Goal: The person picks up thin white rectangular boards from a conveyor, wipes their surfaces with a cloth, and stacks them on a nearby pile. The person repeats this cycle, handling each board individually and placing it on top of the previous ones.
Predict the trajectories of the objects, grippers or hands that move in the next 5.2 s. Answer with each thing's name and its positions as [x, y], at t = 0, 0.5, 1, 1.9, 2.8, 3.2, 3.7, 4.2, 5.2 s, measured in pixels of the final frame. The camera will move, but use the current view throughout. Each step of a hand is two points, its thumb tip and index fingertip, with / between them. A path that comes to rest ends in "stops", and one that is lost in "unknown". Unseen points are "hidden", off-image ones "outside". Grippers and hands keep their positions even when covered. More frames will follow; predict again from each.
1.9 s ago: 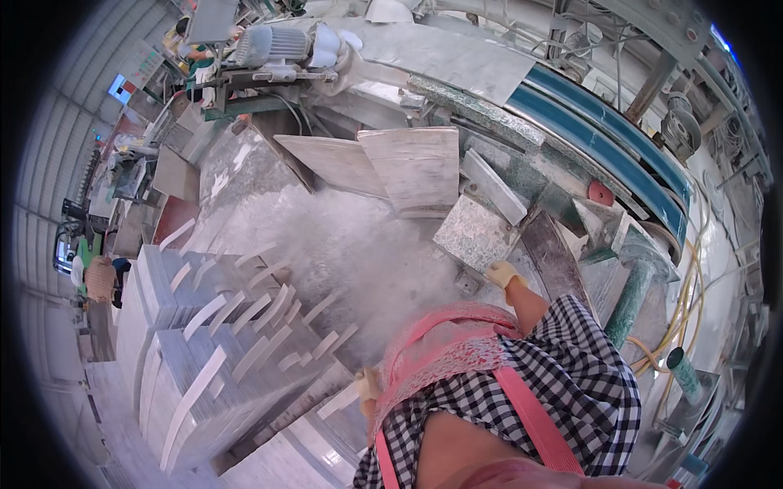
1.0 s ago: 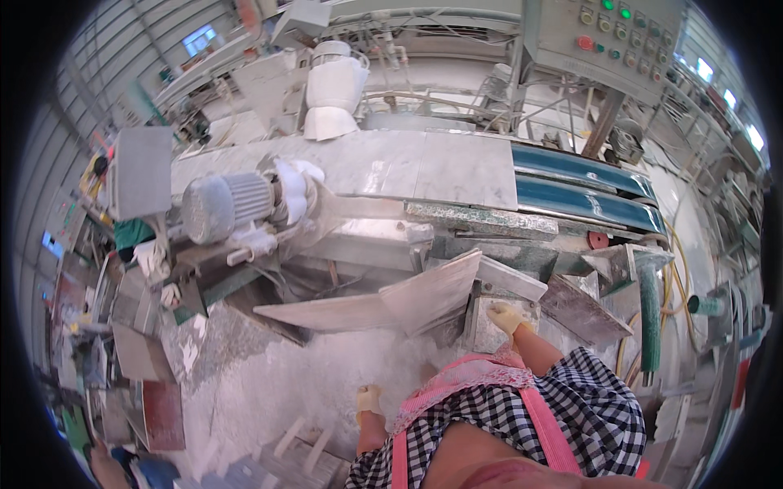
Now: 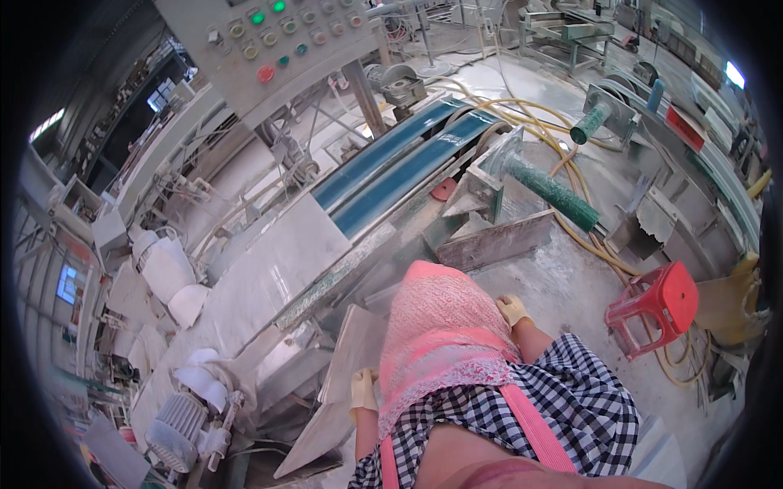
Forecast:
bunch of white marble tiles: [318, 232] [318, 232] [318, 232] [318, 232] [309, 220] [287, 220] [295, 216] [295, 210] [281, 217]
left hand: [367, 369]/[372, 368] [357, 325]/[364, 322] [306, 289]/[307, 287] [292, 283]/[277, 281] [294, 280]/[279, 275] [292, 277]/[276, 272] [315, 235]/[291, 230] [320, 228]/[292, 224] [284, 225]/[293, 226]
right hand: [496, 303]/[495, 304] [524, 310]/[521, 308] [529, 317]/[529, 318] [349, 218]/[354, 209] [323, 219]/[327, 214] [319, 235]/[318, 228] [329, 231]/[327, 221] [331, 231]/[328, 222] [310, 233]/[313, 228]

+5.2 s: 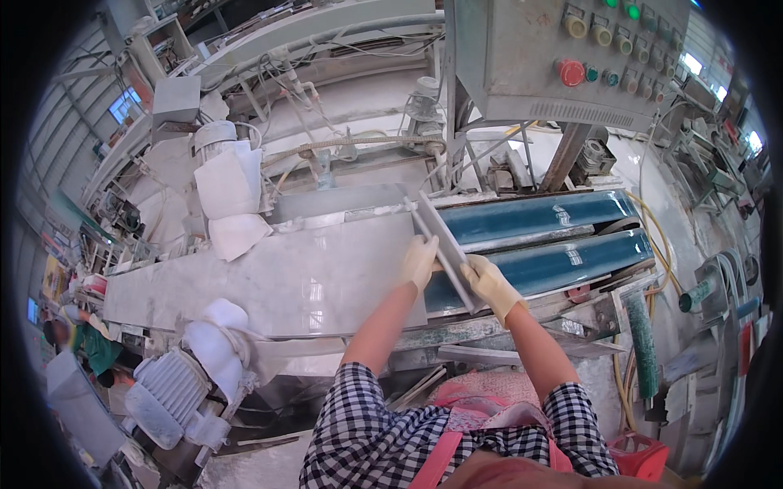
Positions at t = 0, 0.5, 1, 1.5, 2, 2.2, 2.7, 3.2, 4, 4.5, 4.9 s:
white marble tile: [401, 269] [404, 265] [394, 253] [437, 243] hidden hidden hidden hidden hidden hidden hidden
white marble tile: hidden hidden hidden [365, 272] [368, 270] [370, 269] [435, 256] hidden hidden hidden hidden
white marble tile: hidden hidden hidden hidden hidden hidden [333, 276] [336, 272] [348, 265] [454, 236] hidden
left hand: [434, 237]/[438, 240] [429, 257]/[400, 232] [400, 243]/[386, 231] [433, 233]/[437, 233] [393, 260]/[364, 242] [387, 257]/[364, 242] [421, 236]/[423, 233] [361, 265]/[333, 250] [332, 250]/[335, 247] [440, 236]/[447, 229] [429, 208]/[453, 190]
right hand: [461, 269]/[462, 259] [462, 277]/[463, 263] [463, 275]/[466, 256] [458, 269]/[470, 248] [464, 268]/[474, 249] [465, 270]/[475, 247] [463, 271]/[475, 246] [467, 273]/[480, 248] [464, 270]/[476, 257] [459, 283]/[481, 251] [473, 282]/[485, 255]

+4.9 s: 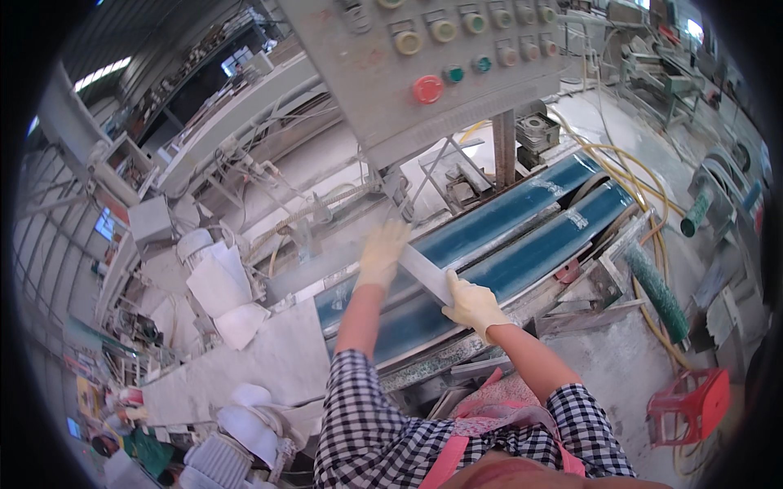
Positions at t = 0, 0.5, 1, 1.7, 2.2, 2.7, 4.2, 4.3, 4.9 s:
bunch of white marble tiles: [423, 271] [423, 311] [426, 307] [428, 306] [433, 300] [608, 404] outside stops
left hand: [390, 253]/[406, 228] [398, 333]/[382, 316] [381, 335]/[372, 315] [393, 337]/[370, 316] [392, 334]/[380, 306] [566, 387]/[567, 364] outside stops
right hand: [450, 308]/[454, 279] [467, 314]/[445, 290] [477, 306]/[487, 262] [471, 310]/[475, 272] [472, 305]/[487, 276] [622, 417]/[615, 415] outside outside outside

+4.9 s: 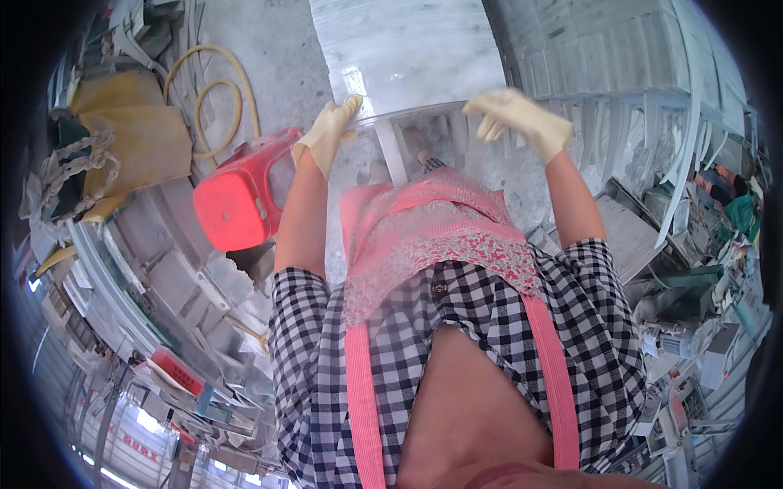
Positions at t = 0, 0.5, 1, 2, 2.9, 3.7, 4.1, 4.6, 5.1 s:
white rectangular marble tile: hidden hidden hidden [426, 102] [425, 124] [354, 181] [342, 196] [338, 198] [361, 164]
left hand: [357, 98]/[349, 106] [335, 117]/[325, 119] [372, 123]/[381, 119] [432, 110]/[443, 112] [433, 130]/[438, 126] [352, 189]/[339, 175] [334, 206]/[326, 194] [333, 205]/[325, 193] [357, 172]/[346, 151]
right hand: [476, 100]/[474, 115] [436, 105]/[427, 117] [438, 107]/[427, 117] [445, 89]/[444, 63] [435, 114]/[450, 87] [396, 146]/[380, 133] [399, 128]/[396, 127] [394, 131]/[391, 131] [394, 158]/[394, 144]

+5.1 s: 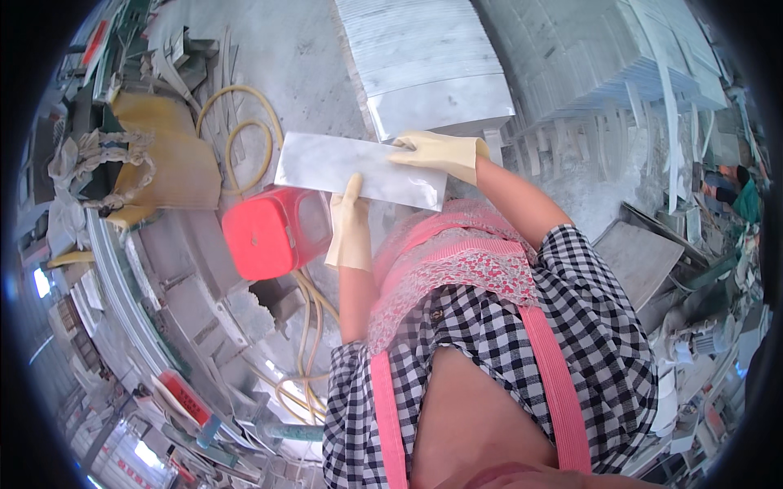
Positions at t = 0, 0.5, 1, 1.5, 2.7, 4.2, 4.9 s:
white rectangular marble tile: [361, 170] [507, 124] [522, 134] [512, 144] [484, 104] [334, 161] [262, 158]
left hand: [357, 176]/[348, 161] [358, 134]/[351, 129] [371, 124]/[373, 130] [366, 131]/[372, 142] [436, 106]/[443, 103] [323, 169]/[336, 156] [256, 168]/[265, 150]
right hand: [391, 158]/[392, 151] [528, 137]/[513, 145] [524, 163]/[516, 174] [515, 148]/[500, 179] [515, 124]/[500, 128] [370, 162]/[373, 170] [280, 158]/[291, 168]

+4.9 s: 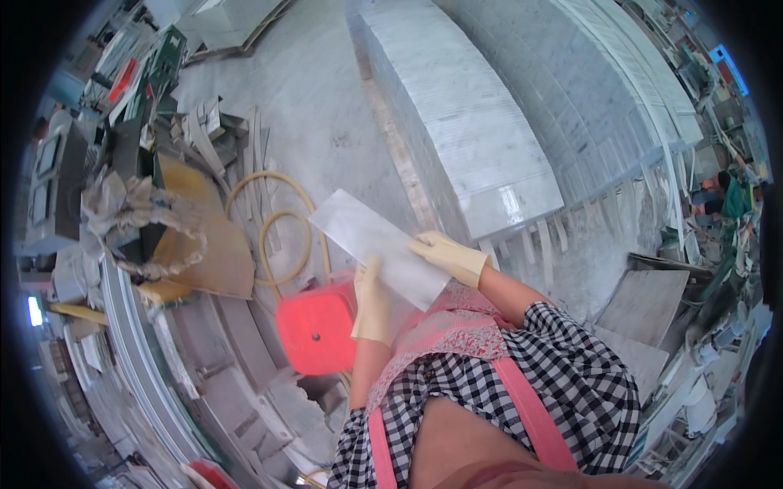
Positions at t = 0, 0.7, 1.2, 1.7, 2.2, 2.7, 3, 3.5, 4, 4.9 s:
white rectangular marble tile: [379, 248] [389, 107] [413, 70] [415, 28] [382, 16] [388, 9] [388, 13] [390, 12] [420, 9] [386, 3]
long white foam strip: [630, 73] [630, 73] [630, 73] [630, 73] outside outside outside outside outside [503, 90]
left hand: [377, 257]/[373, 242] [388, 111]/[389, 110] [405, 61]/[409, 60] [413, 37]/[415, 41] [379, 22]/[380, 26] [386, 13]/[385, 18] [384, 17]/[382, 23] [392, 20]/[392, 25] [403, 20]/[410, 25] [370, 13]/[377, 18]
right hand: [408, 244]/[407, 255] [417, 113]/[409, 127] [429, 83]/[430, 92] [511, 12]/[510, 16] outside outside outside outside outside [494, 87]/[497, 91]

